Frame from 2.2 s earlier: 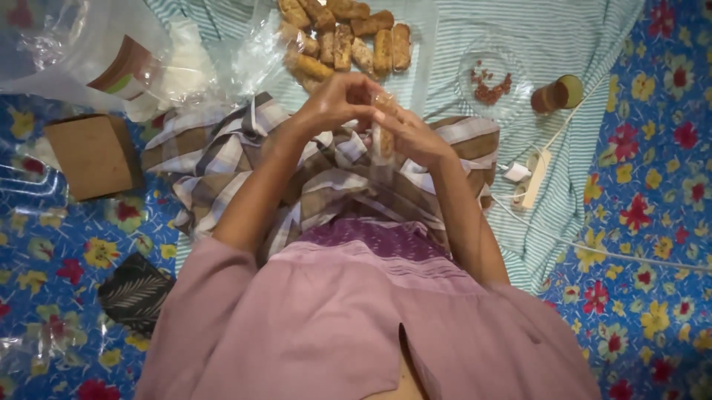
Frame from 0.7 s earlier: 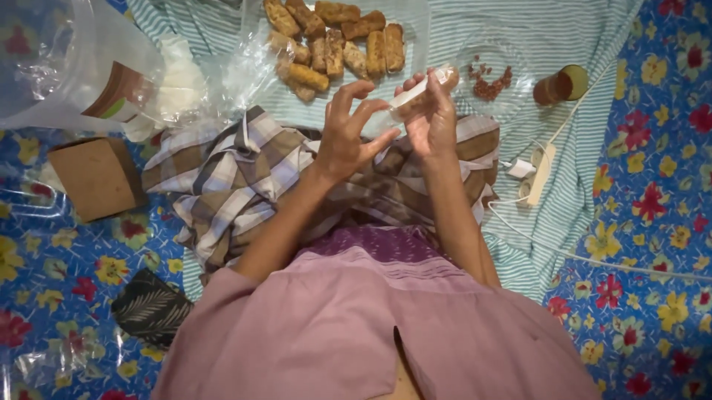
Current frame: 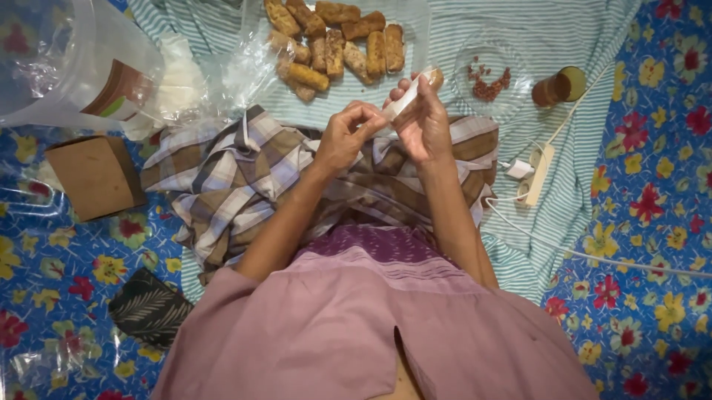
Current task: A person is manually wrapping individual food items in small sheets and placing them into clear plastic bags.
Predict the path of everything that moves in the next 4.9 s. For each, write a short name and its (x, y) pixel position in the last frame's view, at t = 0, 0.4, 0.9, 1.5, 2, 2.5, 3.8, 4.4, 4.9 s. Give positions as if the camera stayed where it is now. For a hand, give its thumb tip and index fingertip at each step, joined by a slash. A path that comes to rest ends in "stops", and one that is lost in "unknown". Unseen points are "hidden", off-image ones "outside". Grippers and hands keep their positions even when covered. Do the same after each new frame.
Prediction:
wrapped fried snack roll: (413, 94) (408, 103) (398, 110) (395, 114) (388, 116) (377, 122) (363, 113) outside hidden
left hand: (383, 120)/(380, 127) (382, 135)/(383, 120) (379, 143)/(377, 119) (377, 126)/(377, 117) (377, 133)/(371, 133) (366, 134)/(372, 124) (364, 128)/(359, 112) outside unknown
right hand: (423, 78)/(415, 77) (422, 82)/(409, 82) (414, 88)/(396, 93) (403, 95)/(386, 102) (392, 98)/(373, 109) (372, 109)/(360, 115) (411, 134)/(413, 121) (436, 133)/(417, 120) (438, 131)/(416, 114)

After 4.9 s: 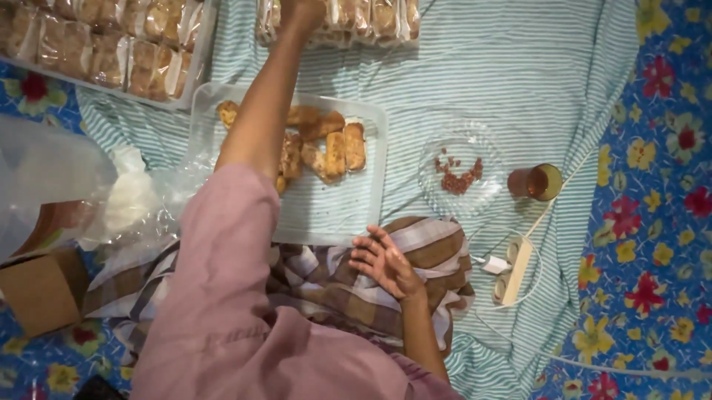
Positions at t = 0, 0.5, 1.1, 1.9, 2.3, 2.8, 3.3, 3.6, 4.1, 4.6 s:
clear plastic wrapper sheet: hidden hidden hidden hidden hidden (169, 217) (58, 325) (178, 318) (231, 313) (269, 290)
right hand: (390, 254)/(370, 228) (388, 252)/(370, 227) (391, 254)/(373, 231) (392, 244)/(377, 224) (386, 253)/(377, 230) (374, 255)/(362, 232) (315, 266)/(312, 240) (238, 314)/(232, 279) (267, 293)/(267, 273) (299, 246)/(306, 246)

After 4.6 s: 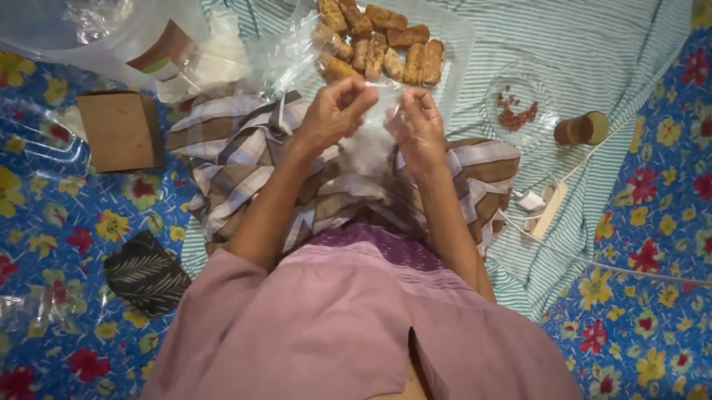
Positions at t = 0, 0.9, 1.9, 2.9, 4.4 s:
clear plastic wrapper sheet: (373, 128) (393, 100) (400, 96) (431, 121) (430, 127)
left hand: (377, 102)/(375, 98) (370, 117)/(369, 110) (378, 122)/(369, 116) (393, 134)/(391, 139) (389, 147)/(401, 131)
right hand: (406, 95)/(409, 99) (410, 109)/(410, 106) (423, 110)/(423, 112) (441, 107)/(438, 88) (457, 114)/(444, 94)

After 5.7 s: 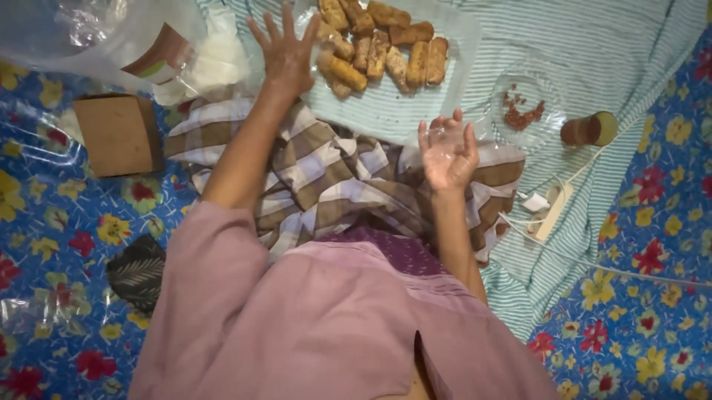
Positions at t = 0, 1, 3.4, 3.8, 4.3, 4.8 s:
clear plastic wrapper sheet: (456, 138) (459, 137) (400, 123) (388, 130) (393, 129) (383, 116)
white paper liner: hidden hidden hidden (385, 92) (395, 119) (381, 70)
left hand: (308, 77)/(319, 14) (330, 70)/(327, 48) outside (368, 98)/(358, 90) (374, 130)/(367, 125) (360, 79)/(352, 75)
right hand: (468, 125)/(459, 114) (478, 122)/(467, 110) (425, 131)/(422, 123) (399, 113)/(401, 105) (407, 131)/(411, 123) (422, 111)/(420, 107)

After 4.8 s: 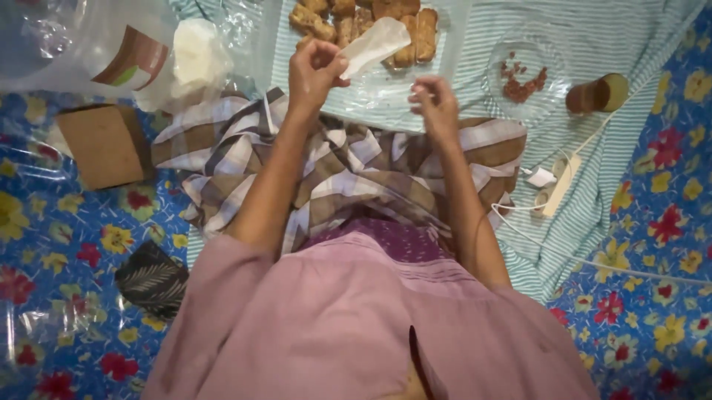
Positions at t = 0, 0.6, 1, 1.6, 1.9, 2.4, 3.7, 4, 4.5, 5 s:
clear plastic wrapper sheet: (378, 98) (363, 95) (372, 98) (484, 63) (482, 70) (477, 81) (462, 83) stops
white paper liner: (374, 47) (339, 52) (340, 59) (378, 97) (379, 104) (367, 103) stops
golden fried snack roll: (324, 51) (324, 51) (324, 51) (324, 51) (324, 51) (324, 51) (329, 59) (329, 58) (330, 61) (354, 64)
left hand: (348, 60)/(340, 57) (318, 69)/(309, 68) (318, 75)/(311, 72) (356, 89)/(354, 78) (362, 97)/(357, 86) (358, 93)/(348, 89) (315, 63)/(320, 42) (309, 60)/(320, 48) (322, 69)/(325, 46) (340, 68)/(343, 54)
right hand: (418, 88)/(416, 84) (398, 99)/(380, 75) (393, 100)/(386, 87) (500, 70)/(501, 56) (502, 81)/(504, 61) (463, 94)/(475, 83) (360, 68)/(358, 69) (359, 64)/(358, 68) (359, 61)/(358, 65) (388, 57)/(377, 62)

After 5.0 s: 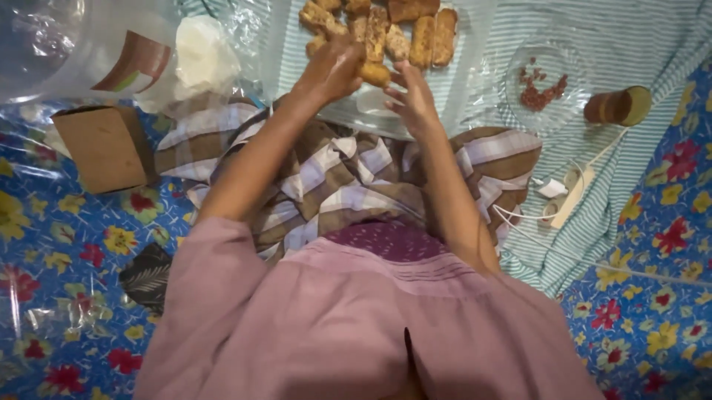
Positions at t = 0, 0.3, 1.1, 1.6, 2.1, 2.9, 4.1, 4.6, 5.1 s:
clear plastic wrapper sheet: (484, 94) (484, 94) (484, 94) (484, 94) (484, 94) (481, 96) (444, 115) (434, 128) (458, 122)
golden fried snack roll: (370, 72) (384, 98) (386, 105) (385, 107) (386, 105) (389, 108) (389, 108) hidden hidden
left hand: (355, 74)/(358, 59) (376, 101)/(374, 93) (369, 101)/(373, 96) (369, 107)/(372, 101) (368, 106)/(373, 96) (376, 100)/(372, 90) (419, 101)/(424, 111) (396, 146)/(419, 122) (425, 148)/(426, 153)
right hand: (406, 65)/(393, 67) (419, 79)/(406, 88) (425, 81)/(416, 90) (427, 81)/(420, 90) (430, 82)/(421, 89) (495, 103)/(502, 101) (477, 136)/(471, 129) (472, 122)/(477, 109) (494, 128)/(474, 89)

